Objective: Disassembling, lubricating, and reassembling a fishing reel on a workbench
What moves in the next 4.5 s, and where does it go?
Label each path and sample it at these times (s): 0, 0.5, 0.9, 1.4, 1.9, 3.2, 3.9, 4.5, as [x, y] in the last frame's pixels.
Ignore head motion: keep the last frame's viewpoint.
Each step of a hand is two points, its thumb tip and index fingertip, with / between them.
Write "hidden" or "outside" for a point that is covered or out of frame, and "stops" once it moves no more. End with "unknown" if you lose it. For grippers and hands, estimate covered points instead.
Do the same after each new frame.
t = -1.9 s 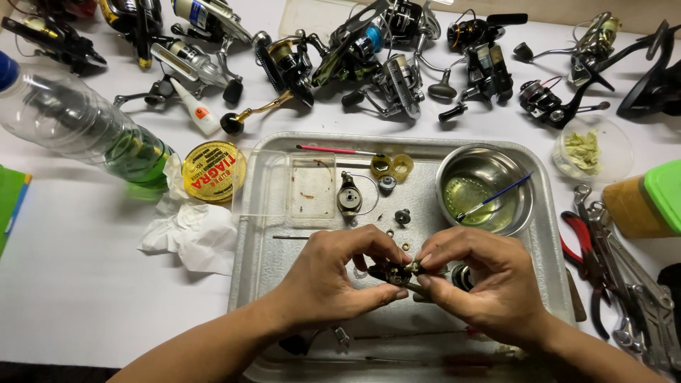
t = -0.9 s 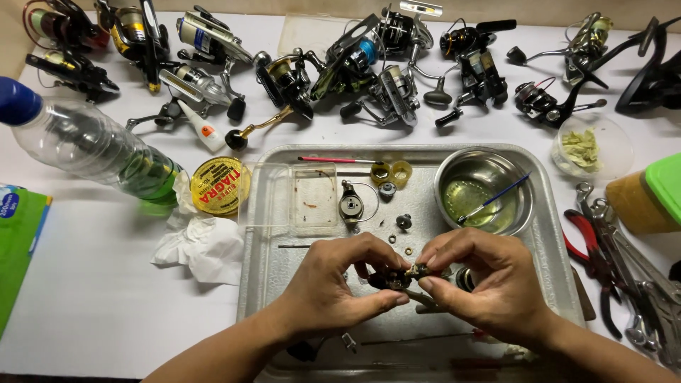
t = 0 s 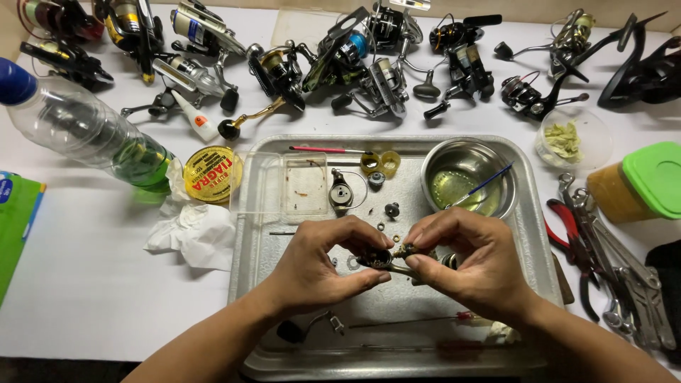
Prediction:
small pinion gear and bearing assembly: [404, 251] [406, 254] [413, 261] [417, 268] [408, 267] [399, 263] stops
right hand: [411, 262]/[421, 249] [410, 265]/[419, 251] [417, 273]/[428, 260] [423, 283]/[434, 264] [413, 281]/[424, 264] [403, 275]/[413, 262] [396, 274]/[407, 259] [397, 270]/[408, 259]

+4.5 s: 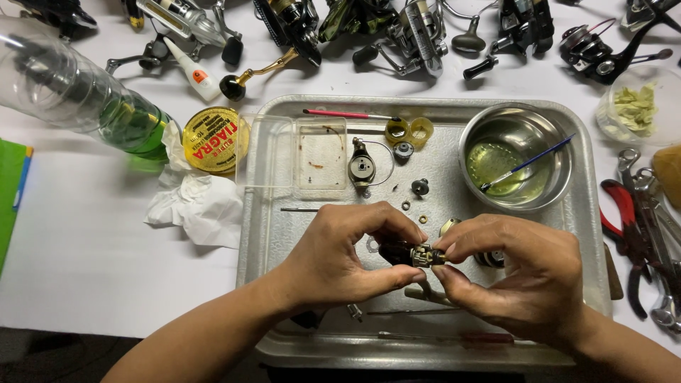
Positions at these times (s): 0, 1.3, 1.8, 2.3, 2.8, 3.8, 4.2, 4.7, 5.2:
left hand: [423, 275]/[420, 242] [423, 275]/[417, 246] [423, 272]/[417, 248] [423, 270]/[416, 245] [422, 269]/[415, 247] [422, 279]/[417, 247] [421, 280]/[416, 250] [421, 267]/[412, 246] [416, 256]/[410, 254]
right hand: [433, 267]/[449, 256] [432, 271]/[439, 260] [433, 276]/[439, 260] [437, 276]/[441, 260] [436, 276]/[438, 261] [457, 290]/[446, 269] [450, 286]/[447, 273] [449, 277]/[449, 267] [451, 280]/[450, 271]

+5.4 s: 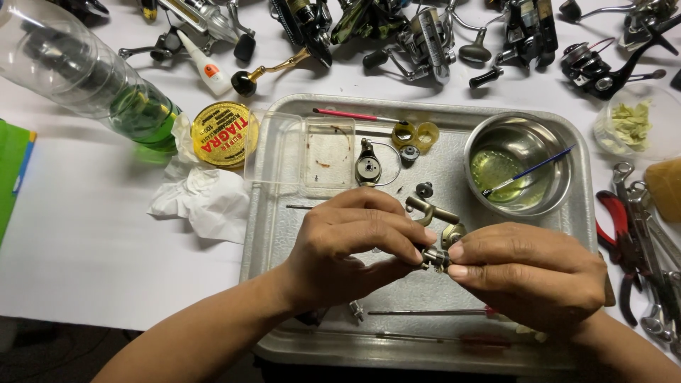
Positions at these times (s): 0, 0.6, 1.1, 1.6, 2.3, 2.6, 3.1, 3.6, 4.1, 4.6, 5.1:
left hand: [421, 255]/[416, 258] [419, 255]/[414, 260] [429, 265]/[408, 256] [428, 264]/[403, 252] [426, 267]/[394, 239] [428, 261]/[399, 249] [428, 261]/[401, 252] [427, 257]/[403, 253] [427, 257]/[405, 253] [430, 261]/[410, 247] [432, 256]/[423, 245]
right hand: [460, 281]/[458, 272] [447, 277]/[453, 275] [452, 283]/[452, 275] [447, 289]/[452, 276] [454, 286]/[468, 274] [439, 274]/[459, 268] [435, 276]/[453, 270] [434, 279]/[449, 268] [430, 277]/[444, 263] [432, 276]/[447, 260] [432, 263]/[448, 254]

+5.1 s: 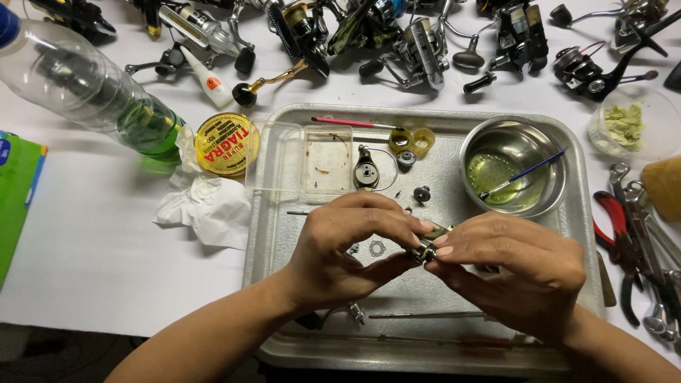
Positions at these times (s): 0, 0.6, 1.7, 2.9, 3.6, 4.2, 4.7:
left hand: [425, 257]/[417, 246] [421, 249]/[423, 244] [420, 249]/[420, 239] [425, 248]/[428, 237] [422, 250]/[430, 237] [422, 250]/[427, 235] [421, 250]/[427, 232]
right hand: [427, 265]/[442, 256] [429, 260]/[436, 248] [432, 256]/[438, 247] [429, 256]/[431, 243] [430, 256]/[435, 247] [429, 252]/[434, 243] [431, 251]/[435, 244]

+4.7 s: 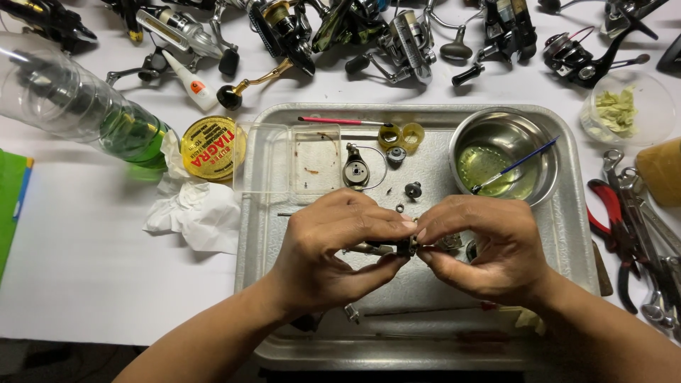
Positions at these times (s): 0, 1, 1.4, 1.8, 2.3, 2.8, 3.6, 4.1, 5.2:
dark fishing reel body with metal foot: [401, 247] [402, 247] [401, 246] [398, 244] [396, 242] [397, 237] [396, 225] [394, 229] [390, 231]
left hand: [407, 249]/[410, 231] [405, 248]/[411, 233] [407, 247]/[410, 231] [407, 247]/[410, 229] [410, 251]/[404, 230] [408, 256]/[390, 231] [399, 248]/[378, 216] [383, 231]/[386, 216] [384, 238]/[384, 218]
right hand: [417, 249]/[421, 242] [422, 242]/[422, 240] [422, 244]/[422, 242] [418, 242]/[420, 240] [419, 243]/[417, 239] [416, 253]/[417, 238] [415, 252]/[424, 239] [414, 249]/[415, 238] [415, 248]/[407, 239]

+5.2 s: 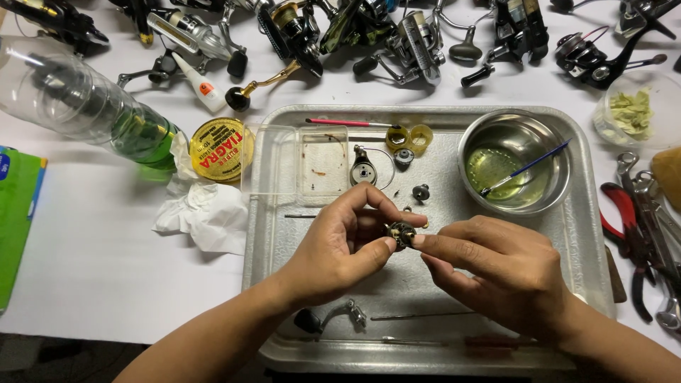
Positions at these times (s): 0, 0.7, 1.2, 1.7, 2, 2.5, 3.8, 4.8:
dark fishing reel body with metal foot: [400, 235] [400, 236] [400, 241] [395, 244] [394, 246] [394, 247] [396, 297] [378, 217]
left hand: [395, 242]/[394, 222] [396, 239]/[391, 226] [397, 247]/[386, 230] [392, 251]/[380, 234] [389, 252]/[379, 233] [389, 259]/[379, 238] [411, 283]/[418, 263] [376, 194]/[378, 180]
right hand: [426, 252]/[418, 244] [433, 259]/[416, 244] [428, 266]/[417, 250] [423, 266]/[405, 253] [417, 269]/[401, 253] [421, 271]/[403, 257] [438, 289]/[442, 261] [520, 192]/[515, 204]

